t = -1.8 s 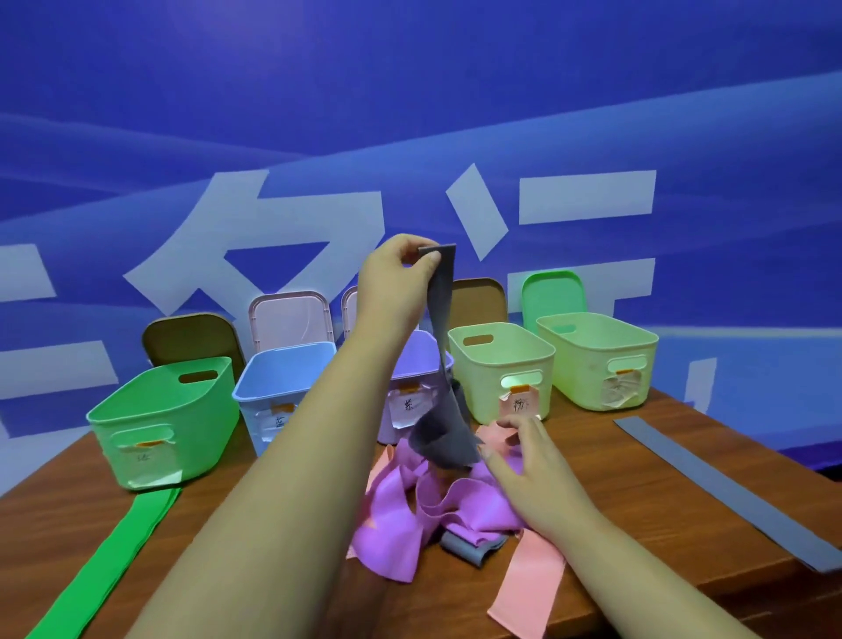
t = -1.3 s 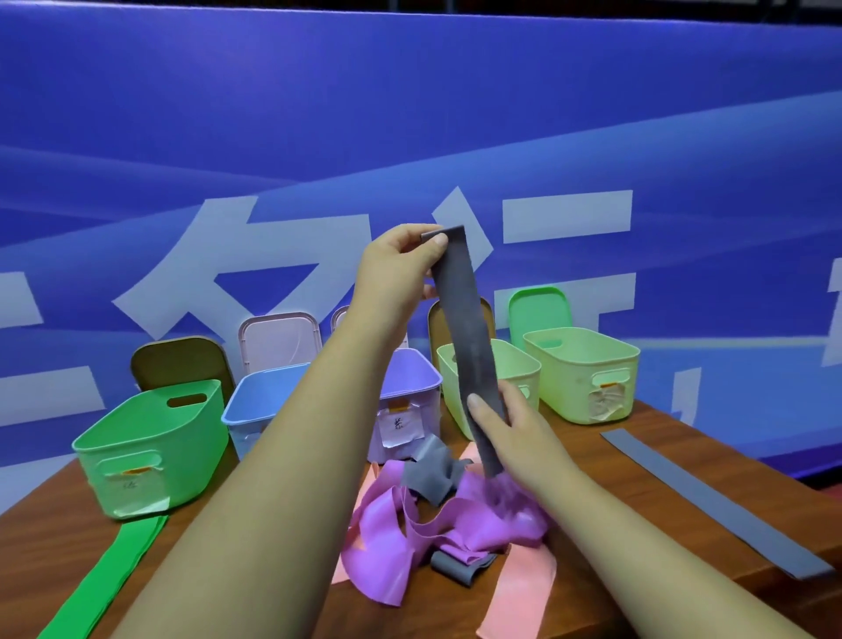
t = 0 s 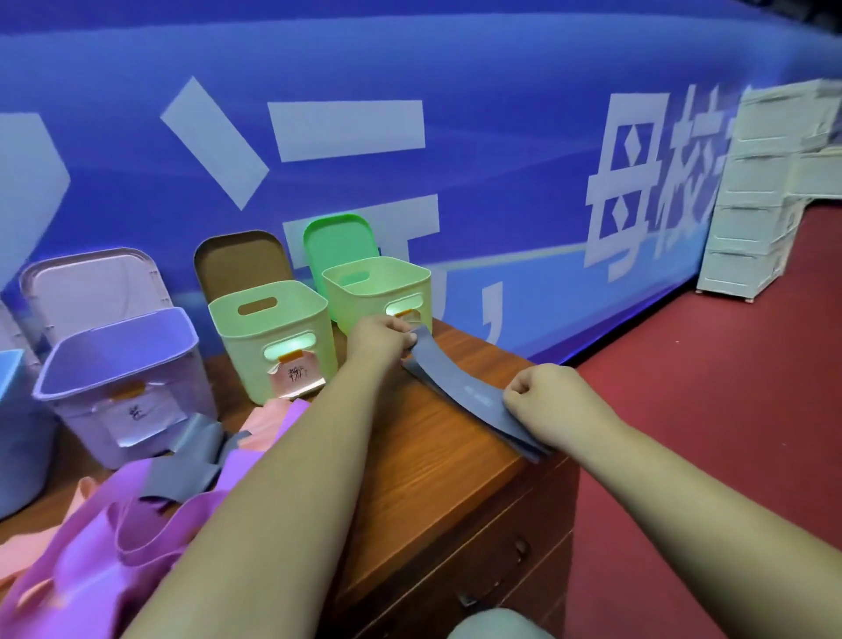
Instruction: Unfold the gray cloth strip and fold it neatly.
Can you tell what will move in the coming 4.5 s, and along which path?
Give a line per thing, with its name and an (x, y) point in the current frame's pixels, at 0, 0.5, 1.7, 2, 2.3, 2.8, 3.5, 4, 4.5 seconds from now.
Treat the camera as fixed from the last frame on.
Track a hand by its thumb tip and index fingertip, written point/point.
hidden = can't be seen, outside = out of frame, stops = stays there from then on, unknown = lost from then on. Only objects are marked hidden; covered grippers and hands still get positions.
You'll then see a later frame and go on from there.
gray cloth strip: (467, 391) (474, 397) (472, 401) (471, 399) (473, 398) (449, 407) stops
gray cloth strip: (188, 461) (188, 461) (188, 461) (188, 461) (188, 461) (191, 459) (195, 456) (192, 462) (144, 434)
left hand: (412, 341)/(412, 338) (415, 355)/(414, 354) (407, 357)/(407, 359) (401, 363)/(402, 362) (400, 363)/(400, 365) (342, 340)/(342, 348) (172, 488)/(187, 450) (178, 466)/(189, 449) (107, 358)/(129, 350)
right hand: (519, 394)/(515, 410) (514, 394)/(513, 408) (505, 391)/(515, 396) (471, 411)/(508, 397) (475, 412)/(506, 399) (434, 396)/(468, 371) (223, 448)/(227, 451) (234, 468)/(233, 464) (232, 443)/(227, 436)

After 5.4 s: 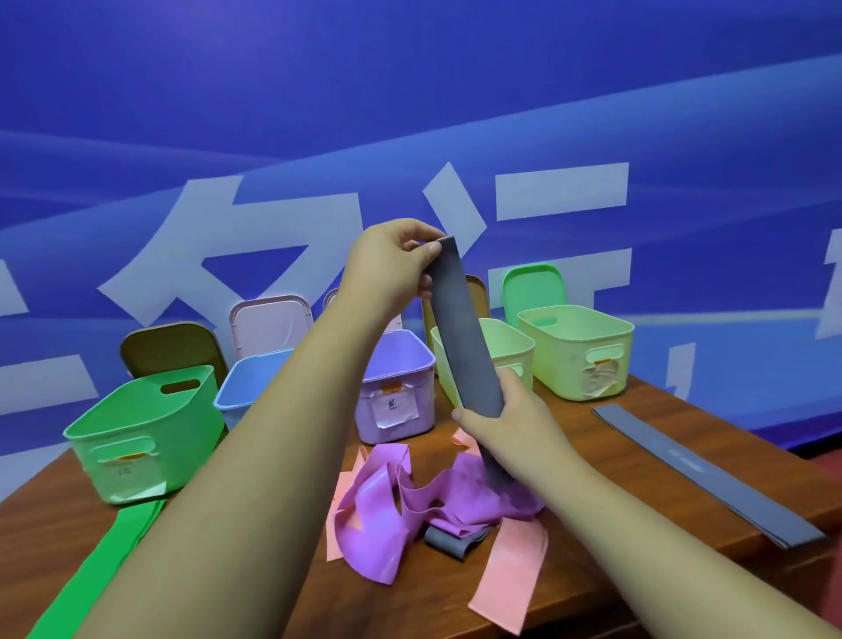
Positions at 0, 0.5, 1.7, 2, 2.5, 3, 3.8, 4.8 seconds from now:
gray cloth strip: (467, 349) (587, 389) (682, 461) (681, 461) (686, 463) (693, 465) stops
gray cloth strip: (454, 540) (454, 540) (454, 540) (454, 540) (454, 540) (454, 540) (454, 540) (457, 499)
bunch of purple cloth strips: (424, 501) (424, 501) (424, 501) (424, 501) (424, 501) (424, 501) (443, 504) (435, 494)
left hand: (429, 247)/(440, 245) (521, 298)/(532, 294) (597, 401)/(601, 400) (596, 401)/(600, 400) (595, 408)/(598, 406) (570, 386)/(569, 397) (450, 474)/(453, 462) (462, 512)/(462, 477)
right hand: (454, 410)/(473, 386) (622, 411)/(621, 428) (717, 459)/(726, 471) (716, 459)/(724, 465) (714, 454)/(730, 462) (655, 431)/(660, 435) (485, 469)/(484, 482) (482, 470)/(477, 467)

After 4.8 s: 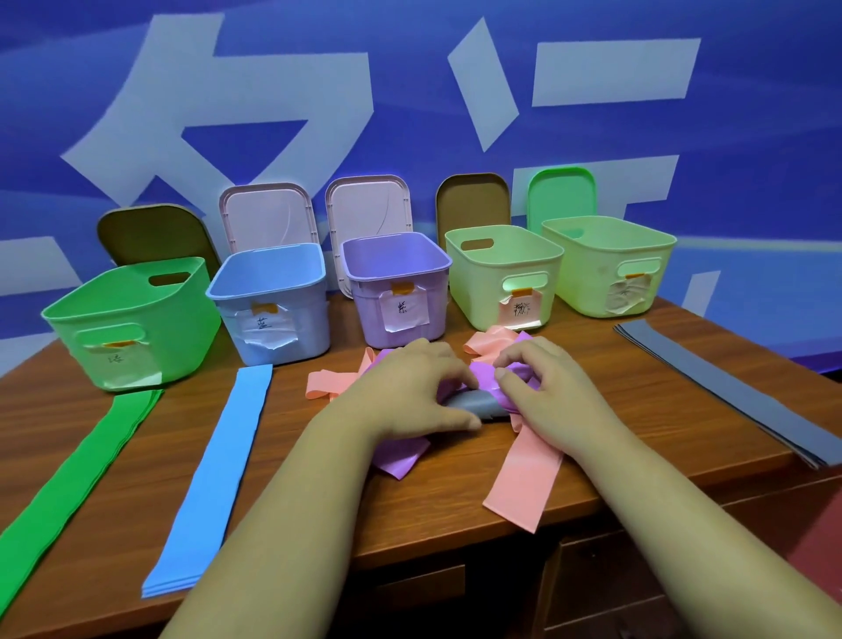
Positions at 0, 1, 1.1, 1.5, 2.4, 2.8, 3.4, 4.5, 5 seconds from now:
gray cloth strip: (474, 403) (460, 315) (467, 353) (470, 371) (469, 360) (466, 302) (550, 216) (717, 353) (717, 369)
left hand: (478, 416)/(478, 382) (418, 303)/(429, 316) (442, 330)/(447, 337) (447, 370)/(464, 359) (449, 349)/(452, 347) (463, 230)/(472, 228) (516, 69)/(533, 80) (640, 291)/(641, 289) (632, 311)/(636, 310)
right hand: (500, 376)/(496, 373) (491, 377)/(496, 338) (486, 382)/(488, 349) (491, 393)/(485, 378) (496, 381)/(487, 371) (484, 365)/(497, 370) (540, 285)/(539, 298) (783, 370)/(766, 361) (772, 371)/(763, 375)

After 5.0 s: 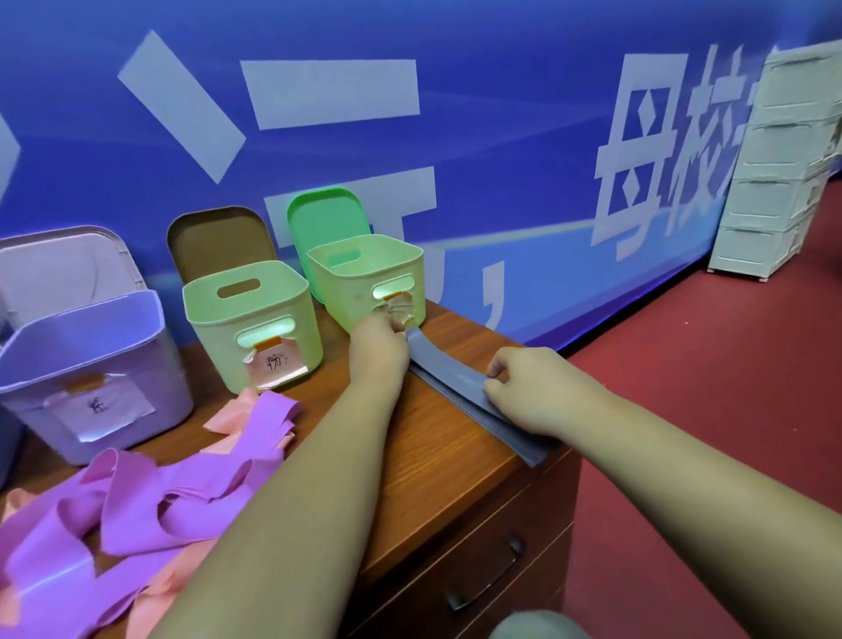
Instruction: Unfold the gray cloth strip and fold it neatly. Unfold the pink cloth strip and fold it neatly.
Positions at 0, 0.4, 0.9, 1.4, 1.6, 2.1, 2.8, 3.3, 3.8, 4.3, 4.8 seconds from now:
gray cloth strip: (463, 379) (462, 387) (463, 390) (431, 365) (415, 354) (405, 350) (439, 374) (467, 394) stops
bunch of purple cloth strips: (138, 507) (138, 507) (138, 507) (138, 507) (138, 507) (138, 507) (138, 507) (130, 521) (97, 537) outside outside
left hand: (396, 332)/(402, 330) (396, 338)/(403, 336) (396, 338)/(403, 338) (373, 346)/(391, 330) (373, 346)/(392, 331) (371, 339)/(388, 329) (276, 341)/(285, 354) (206, 499)/(207, 457) (159, 476)/(183, 456) (185, 493)/(184, 451) outside/(2, 462)
right hand: (494, 376)/(492, 379) (490, 381)/(496, 390) (484, 385)/(493, 385) (418, 381)/(457, 358) (405, 370)/(437, 343) (400, 368)/(427, 341) (342, 378)/(351, 385) (249, 447)/(276, 403) (253, 441)/(239, 430) (199, 471)/(181, 460) (233, 447)/(220, 447)

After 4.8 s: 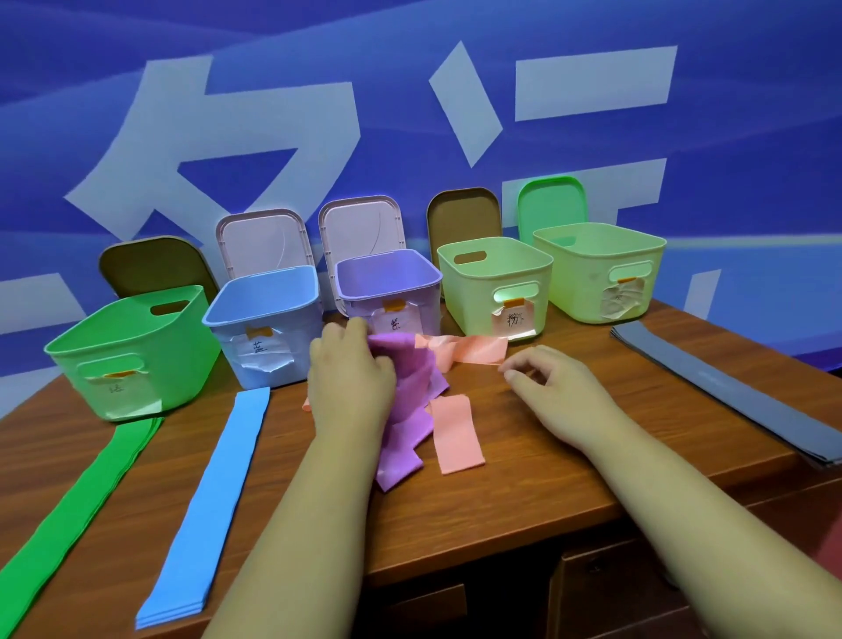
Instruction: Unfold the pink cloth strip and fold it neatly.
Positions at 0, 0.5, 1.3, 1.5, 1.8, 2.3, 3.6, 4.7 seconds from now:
pink cloth strip: (455, 432) (471, 445) (474, 396) (484, 393) (460, 364) (483, 277) (611, 378) (629, 402)
bunch of purple cloth strips: (401, 395) (431, 403) stops
left hand: (369, 357)/(371, 342) (453, 429)/(481, 407) (495, 408)/(483, 381) (484, 387)/(482, 384) (480, 323)/(476, 323) (467, 175)/(466, 180) (541, 282)/(545, 280) (572, 344)/(554, 336)
right hand: (507, 373)/(499, 370) (505, 385)/(497, 390) (493, 386)/(498, 402) (498, 370)/(501, 398) (491, 382)/(489, 356) (487, 383)/(488, 337) (661, 403)/(673, 428) (632, 437)/(668, 413)

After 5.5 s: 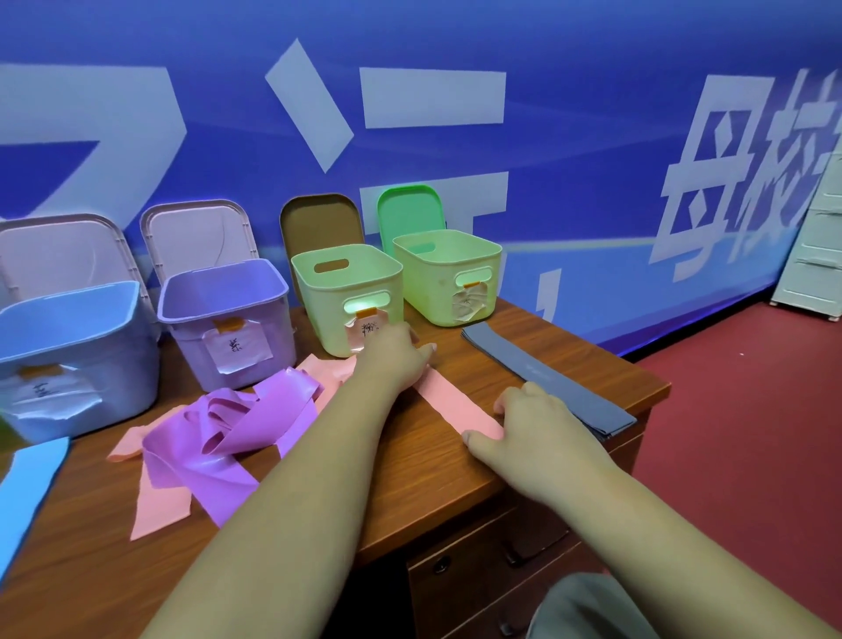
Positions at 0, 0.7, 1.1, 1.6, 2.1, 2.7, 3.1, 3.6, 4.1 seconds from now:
pink cloth strip: (457, 404) (423, 425) stops
pink cloth strip: (328, 374) (328, 374) (298, 380) (294, 381) (280, 378) (301, 395) (272, 361) (271, 285) (284, 279)
left hand: (432, 343)/(414, 339) (329, 388)/(323, 381) (297, 375)/(306, 372) (328, 348)/(325, 339) (308, 376)/(316, 339) (336, 382)/(344, 374) (310, 315)/(321, 306) (287, 181)/(307, 174) (288, 128)/(305, 125)
right hand: (463, 425)/(494, 407) (363, 391)/(366, 405) (347, 415)/(344, 410) (328, 401)/(355, 354) (343, 401)/(339, 400) (356, 382)/(352, 387) (344, 391)/(365, 366) (331, 389)/(363, 338) (361, 372)/(355, 379)

